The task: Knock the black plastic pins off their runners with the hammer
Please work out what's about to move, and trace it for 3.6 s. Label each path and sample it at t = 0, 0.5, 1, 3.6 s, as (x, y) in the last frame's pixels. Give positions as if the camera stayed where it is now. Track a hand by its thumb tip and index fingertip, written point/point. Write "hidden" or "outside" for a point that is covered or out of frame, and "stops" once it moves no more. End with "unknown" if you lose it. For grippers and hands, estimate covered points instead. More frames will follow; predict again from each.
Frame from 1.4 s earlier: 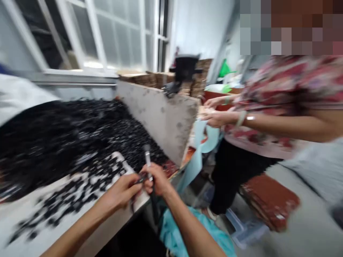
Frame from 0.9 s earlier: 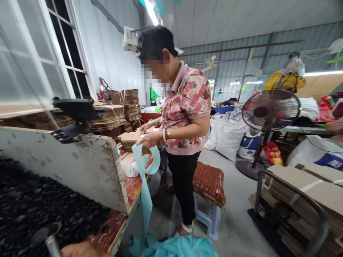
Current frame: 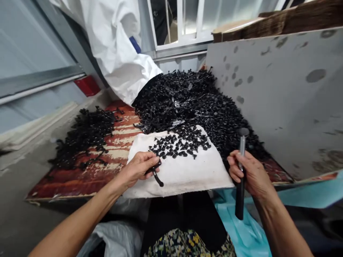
black plastic runner with crossed arms: (154, 171) (152, 169) (146, 167) hidden
left hand: (166, 157)/(157, 164) (162, 157)/(154, 163) (156, 157)/(148, 163) unknown
right hand: (235, 153)/(233, 155) (228, 153)/(229, 155) (227, 153)/(228, 156) unknown

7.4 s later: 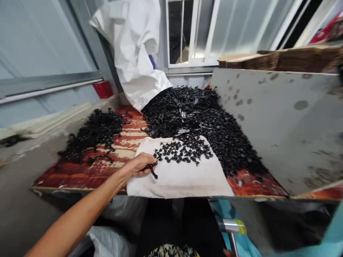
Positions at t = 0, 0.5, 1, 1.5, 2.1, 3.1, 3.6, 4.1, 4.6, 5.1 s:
small hammer with yellow and black tips: hidden hidden (203, 191) (201, 190) (200, 191) (178, 155) (179, 158) (176, 163) (180, 160) (189, 164)
black plastic runner with crossed arms: (152, 168) (150, 164) (150, 162) (150, 161) (150, 162) (151, 166) (150, 167) (160, 179) (161, 166) (154, 163)
left hand: (159, 159)/(152, 166) (162, 158)/(153, 162) (161, 157)/(153, 160) (160, 156)/(152, 160) (161, 157)/(153, 160) (157, 159)/(153, 164) (158, 160)/(152, 165) (167, 177)/(161, 183) (163, 162)/(160, 166) (159, 159)/(152, 159)

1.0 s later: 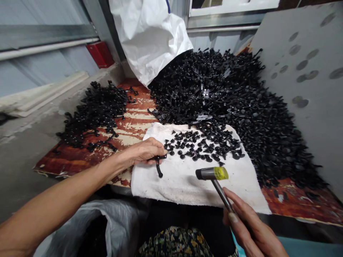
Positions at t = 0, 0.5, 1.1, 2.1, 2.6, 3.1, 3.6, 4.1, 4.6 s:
small hammer with yellow and black tips: (229, 207) (226, 204) (223, 204) (201, 159) (201, 164) (195, 169) (202, 167) (212, 169) (207, 167)
black plastic runner with crossed arms: (158, 160) (157, 160) (158, 160) (158, 163) (158, 164) (171, 188) (174, 171) (163, 161) (160, 163)
left hand: (172, 155)/(161, 158) (172, 155)/(160, 157) (173, 154)/(162, 157) (167, 154)/(161, 160) (167, 155)/(160, 162) (181, 186)/(173, 194) (179, 171)/(172, 168) (169, 157)/(160, 155) (166, 159)/(158, 156)
right hand: (227, 219)/(220, 192) (226, 210)/(217, 187) (223, 208)/(214, 187) (209, 172)/(190, 149) (208, 177)/(191, 151) (186, 173)/(189, 174) (187, 164)/(193, 164) (208, 170)/(201, 162) (210, 172)/(198, 164)

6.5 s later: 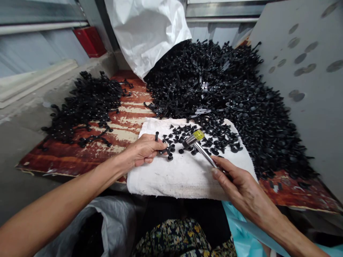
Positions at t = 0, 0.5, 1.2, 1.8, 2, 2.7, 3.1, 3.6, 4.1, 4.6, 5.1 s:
small hammer with yellow and black tips: (215, 166) (215, 165) (210, 162) (201, 158) (208, 157) (227, 163) (226, 163) (226, 163) (226, 164) (226, 163) (217, 164)
black plastic runner with crossed arms: (163, 149) (164, 149) (163, 148) (163, 149) (164, 150) (175, 167) (175, 166) (176, 166) (176, 165) (175, 165) (173, 163)
left hand: (167, 145)/(163, 146) (167, 146)/(163, 146) (167, 146)/(162, 147) (168, 147)/(163, 147) (169, 148)/(163, 147) (179, 152)/(178, 159) (181, 152)/(178, 159) (183, 151)/(178, 161) (187, 150)/(177, 159) (184, 152)/(175, 160) (180, 153)/(172, 160)
right hand: (214, 168)/(202, 161) (213, 168)/(204, 160) (211, 168)/(198, 148) (210, 170)/(190, 149) (211, 169)/(193, 147) (227, 165)/(218, 148) (226, 165)/(217, 148) (225, 167)/(216, 149) (225, 167)/(217, 150) (227, 167)/(217, 149) (218, 171)/(205, 152)

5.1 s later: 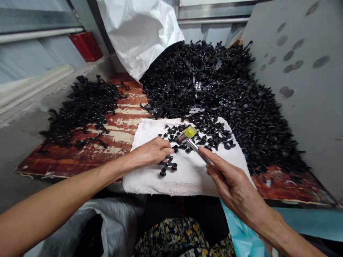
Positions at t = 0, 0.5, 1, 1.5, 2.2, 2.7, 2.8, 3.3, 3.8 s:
small hammer with yellow and black tips: (209, 161) (207, 159) (202, 158) (206, 167) (215, 171) (235, 175) stops
black plastic runner with crossed arms: (167, 162) (166, 163) (166, 163) (176, 179) (189, 165) (179, 160) stops
left hand: (173, 152)/(166, 158) (173, 151)/(166, 158) (173, 152)/(165, 160) (187, 171)/(176, 179) (188, 159)/(181, 166) (189, 156)/(182, 161) (190, 155)/(182, 160) (192, 156)/(183, 161) (193, 157)/(182, 161)
right hand: (210, 167)/(197, 149) (214, 171)/(198, 147) (212, 172)/(193, 151) (192, 167)/(191, 165) (205, 166)/(203, 172) (222, 163)/(224, 174) stops

